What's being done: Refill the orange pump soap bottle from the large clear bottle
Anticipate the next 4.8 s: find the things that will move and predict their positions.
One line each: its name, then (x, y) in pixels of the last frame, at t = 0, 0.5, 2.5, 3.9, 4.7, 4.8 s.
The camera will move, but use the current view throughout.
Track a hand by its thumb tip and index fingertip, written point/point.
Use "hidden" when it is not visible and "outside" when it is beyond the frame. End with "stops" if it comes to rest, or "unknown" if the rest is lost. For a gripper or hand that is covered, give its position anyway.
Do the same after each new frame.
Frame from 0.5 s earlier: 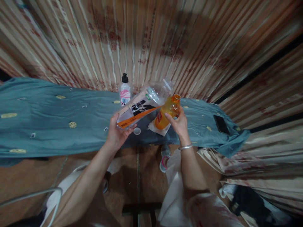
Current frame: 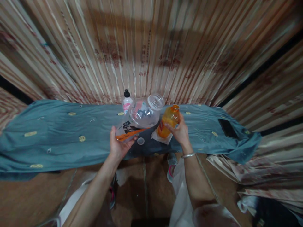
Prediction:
large clear plastic bottle: (138, 124) (131, 131) (107, 127) (107, 124) stops
white bottle cap: (141, 141) hidden hidden (188, 111) (176, 104) (177, 105)
right hand: (163, 124)/(175, 112) (165, 124)/(180, 111) (124, 135)/(133, 121) (188, 115)/(186, 106) (179, 109)/(171, 105) (179, 110)/(172, 106)

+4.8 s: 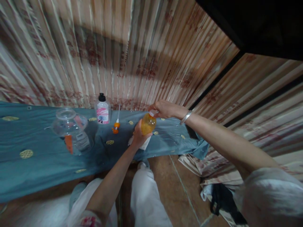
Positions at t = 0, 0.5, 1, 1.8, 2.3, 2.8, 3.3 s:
right hand: (155, 117)/(148, 113) (156, 117)/(152, 116) (149, 114)/(155, 113) (150, 115)/(156, 115) (155, 117)/(154, 114) (155, 117)/(153, 115) (149, 116)/(156, 113)

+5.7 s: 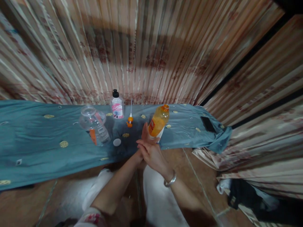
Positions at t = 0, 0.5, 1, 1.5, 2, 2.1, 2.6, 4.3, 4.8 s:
orange pump head with tube: (130, 119) (130, 119) (128, 120) (147, 79) outside (289, 67) (201, 83) hidden (166, 105)
right hand: (140, 145)/(133, 142) (132, 121)/(130, 120) (122, 125)/(122, 120) (147, 86)/(137, 75) (302, 64)/(294, 51) (281, 70)/(276, 60) (197, 86)/(194, 85) unknown

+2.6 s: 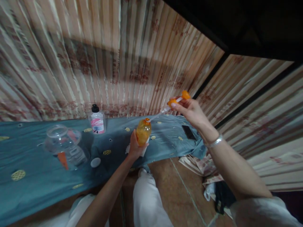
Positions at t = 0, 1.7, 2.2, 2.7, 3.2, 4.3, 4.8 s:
orange pump head with tube: (173, 103) hidden (148, 120) (148, 120) (148, 120) hidden (148, 120)
left hand: (147, 143)/(135, 130) (143, 137)/(140, 131) (143, 137)/(139, 131) (147, 141)/(137, 129) stops

